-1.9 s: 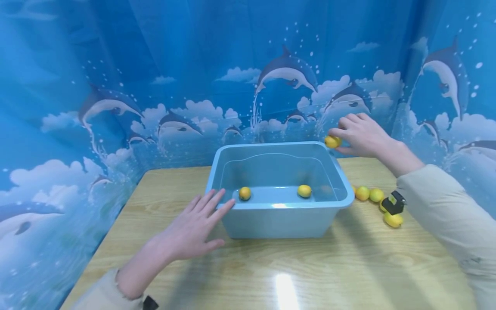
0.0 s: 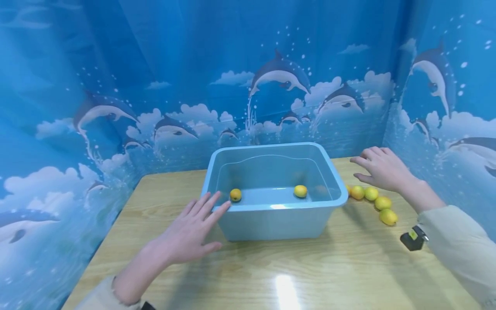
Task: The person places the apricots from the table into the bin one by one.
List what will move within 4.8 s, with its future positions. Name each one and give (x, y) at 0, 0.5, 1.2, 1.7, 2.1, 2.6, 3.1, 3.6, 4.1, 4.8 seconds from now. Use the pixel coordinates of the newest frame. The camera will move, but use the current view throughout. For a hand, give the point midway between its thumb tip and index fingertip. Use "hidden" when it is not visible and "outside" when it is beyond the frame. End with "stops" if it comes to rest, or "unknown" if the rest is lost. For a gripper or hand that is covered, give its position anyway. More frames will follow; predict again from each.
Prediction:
yellow apricot: (357, 193) (357, 193) (358, 192) (358, 193) (359, 195) (361, 191) (360, 187) (360, 183) (362, 173) (356, 157)
right hand: (350, 170) (358, 187) (357, 192) (358, 193) (359, 196) (360, 192) (360, 188) (361, 185) (363, 176) (358, 160)

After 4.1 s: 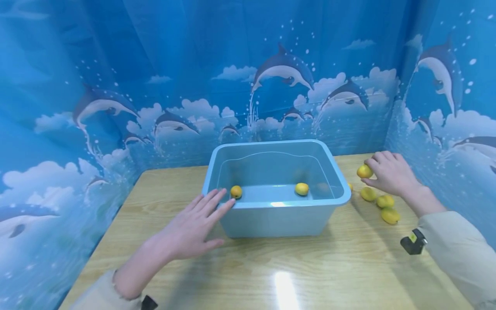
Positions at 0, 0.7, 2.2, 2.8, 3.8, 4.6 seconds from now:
yellow apricot: (365, 171) (360, 156) (319, 140) hidden hidden hidden
right hand: (366, 174) (361, 158) (318, 143) (332, 148) (348, 187) (346, 193)

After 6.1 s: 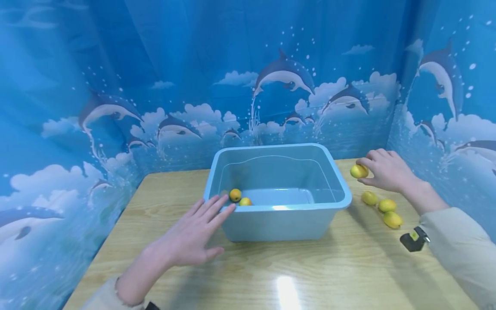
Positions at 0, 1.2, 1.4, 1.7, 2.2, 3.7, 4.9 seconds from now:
yellow apricot: (359, 171) (334, 143) (327, 143) (321, 142) (287, 201) hidden hidden
right hand: (359, 174) (334, 147) (328, 146) (322, 145) (334, 149) (369, 196) (366, 193)

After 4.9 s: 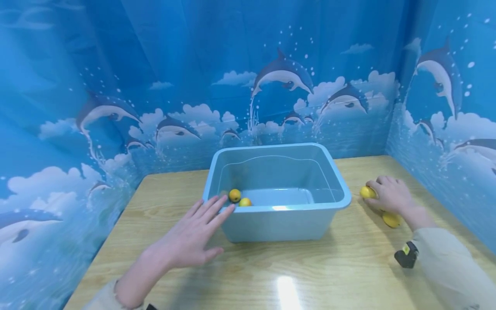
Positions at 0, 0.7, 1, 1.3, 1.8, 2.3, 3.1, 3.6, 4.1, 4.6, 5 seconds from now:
yellow apricot: (368, 192) (366, 172) (365, 162) (358, 153) (338, 143) (321, 143) hidden hidden hidden hidden hidden
right hand: (365, 193) (366, 175) (364, 165) (358, 155) (338, 146) (321, 146) (358, 166) (387, 186) (392, 199) (389, 203) (384, 202)

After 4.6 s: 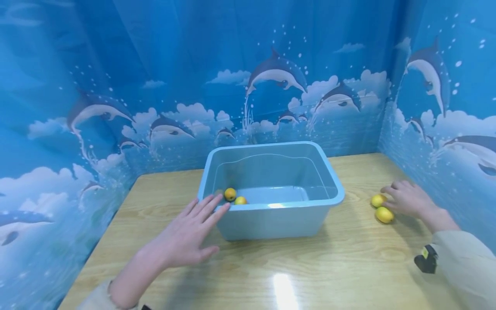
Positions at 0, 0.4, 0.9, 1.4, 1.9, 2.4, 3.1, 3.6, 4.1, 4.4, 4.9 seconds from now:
yellow apricot: (379, 201) (378, 198) (377, 199) (374, 193) (362, 178) (352, 159) (318, 141) (296, 160) (254, 196) stops
right hand: (381, 200) (377, 199) (375, 200) (371, 194) (361, 181) (351, 162) (319, 145) (313, 143) (328, 149) (345, 158) (369, 176)

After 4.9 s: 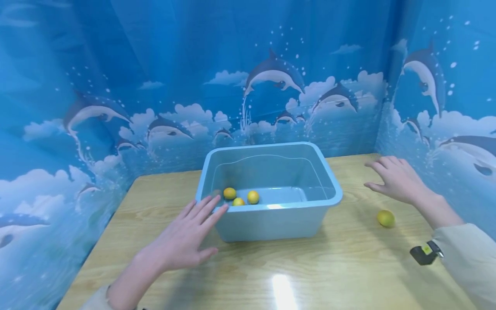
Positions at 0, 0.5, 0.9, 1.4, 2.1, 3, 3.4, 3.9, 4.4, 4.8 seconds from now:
yellow apricot: (386, 219) (386, 219) (386, 219) (385, 219) (383, 211) (368, 181) (359, 169) (343, 148) (325, 140) (315, 141)
right hand: (366, 176) (380, 200) (385, 215) (387, 222) (381, 213) (366, 185) (358, 172) (343, 152) (325, 143) (315, 145)

